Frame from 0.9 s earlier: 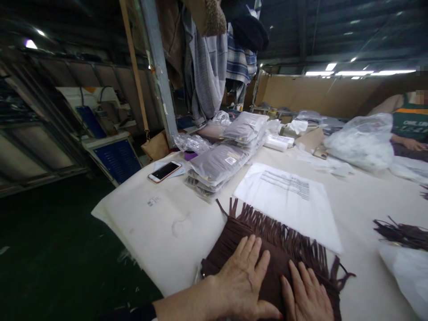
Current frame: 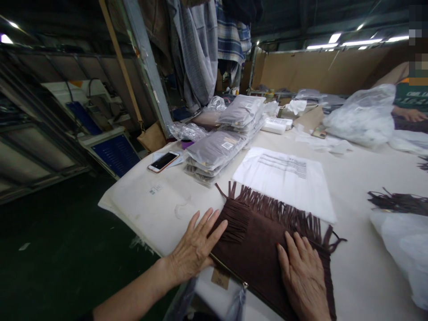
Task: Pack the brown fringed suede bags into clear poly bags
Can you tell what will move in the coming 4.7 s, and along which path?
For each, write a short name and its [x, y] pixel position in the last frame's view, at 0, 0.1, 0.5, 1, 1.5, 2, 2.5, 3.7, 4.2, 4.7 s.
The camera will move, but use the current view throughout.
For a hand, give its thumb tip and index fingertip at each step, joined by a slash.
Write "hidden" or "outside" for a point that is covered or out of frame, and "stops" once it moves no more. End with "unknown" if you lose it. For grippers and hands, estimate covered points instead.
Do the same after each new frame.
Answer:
brown fringed suede bag: [266, 251] [266, 251] [265, 250] [267, 249] [263, 253] [262, 249] [263, 251] [268, 244] [277, 231] [287, 207]
left hand: [213, 251]/[227, 225] [213, 262]/[234, 228] [216, 270]/[241, 238] [246, 270]/[265, 263] [248, 272]/[259, 260] [247, 306]/[245, 302] [228, 284]/[233, 286] [256, 255]/[260, 222] [242, 194]/[236, 203] [257, 187]/[260, 201]
right hand: [291, 260]/[278, 246] [290, 259]/[278, 246] [288, 259]/[278, 246] [288, 259]/[278, 246] [291, 261]/[279, 247] [289, 257]/[282, 242] [284, 257]/[281, 237] [277, 251]/[282, 234] [348, 251]/[336, 255] [315, 217]/[304, 219]

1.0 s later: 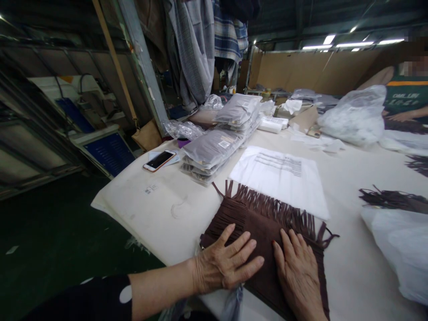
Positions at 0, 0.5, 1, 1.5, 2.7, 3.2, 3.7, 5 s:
brown fringed suede bag: [262, 246] [262, 248] [263, 242] [265, 242] [260, 242] [259, 238] [267, 226] [270, 245]
left hand: [242, 267]/[260, 260] [244, 269]/[254, 257] [243, 302]/[241, 298] [224, 281]/[229, 284] [252, 252]/[256, 220] [238, 192]/[232, 201] [253, 185]/[256, 199] unknown
right hand: [283, 255]/[273, 243] [286, 258]/[274, 243] [283, 254]/[277, 239] [279, 253]/[276, 234] [273, 247]/[277, 231] [340, 246]/[328, 250] [309, 213]/[298, 216] outside/[349, 307]

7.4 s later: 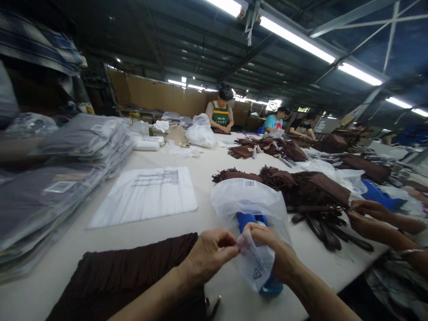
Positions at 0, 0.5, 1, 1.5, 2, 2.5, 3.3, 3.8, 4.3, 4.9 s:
small clear plastic sleeve: [255, 259] [189, 284] [169, 279] [156, 276] [145, 282] [135, 281] [115, 291] stops
left hand: [236, 252]/[237, 249] [189, 287]/[193, 276] [148, 289]/[155, 285] outside/[148, 265] [108, 274]/[106, 294] [106, 268]/[102, 286] outside outside unknown
right hand: [245, 239]/[250, 241] [192, 268]/[199, 270] [187, 262]/[193, 261] [176, 251]/[182, 256] [172, 253]/[179, 253] [171, 261]/[171, 248] [127, 290]/[114, 275] unknown

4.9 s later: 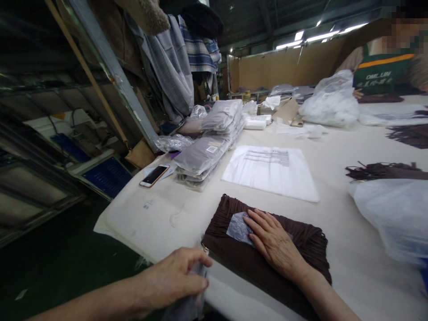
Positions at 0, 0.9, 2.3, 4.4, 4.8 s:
small clear plastic sleeve: [244, 229] [246, 229] [251, 224] hidden hidden
left hand: [201, 283]/[216, 271] [229, 273]/[242, 275] [243, 227]/[246, 240] unknown
right hand: [252, 234]/[244, 219] [252, 235]/[244, 219] [260, 231]/[250, 215] [275, 184]/[267, 176] [274, 177]/[269, 176]

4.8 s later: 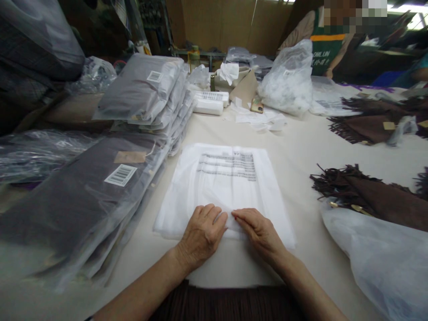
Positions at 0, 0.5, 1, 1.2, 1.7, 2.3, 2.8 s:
clear poly bag with printed text: [225, 189] [226, 195] [226, 194] [225, 196] [218, 200] [228, 200] [229, 193]
left hand: [227, 226]/[227, 219] [230, 226]/[226, 227] [216, 219]/[216, 230] [218, 226]/[215, 235] [190, 234]/[196, 230] [163, 216]/[163, 226] [164, 222]/[158, 220]
right hand: [238, 219]/[230, 216] [241, 215]/[237, 219] [254, 230]/[244, 219] [249, 231]/[245, 219] [291, 245]/[278, 234] [306, 254]/[301, 242] [306, 246]/[307, 244]

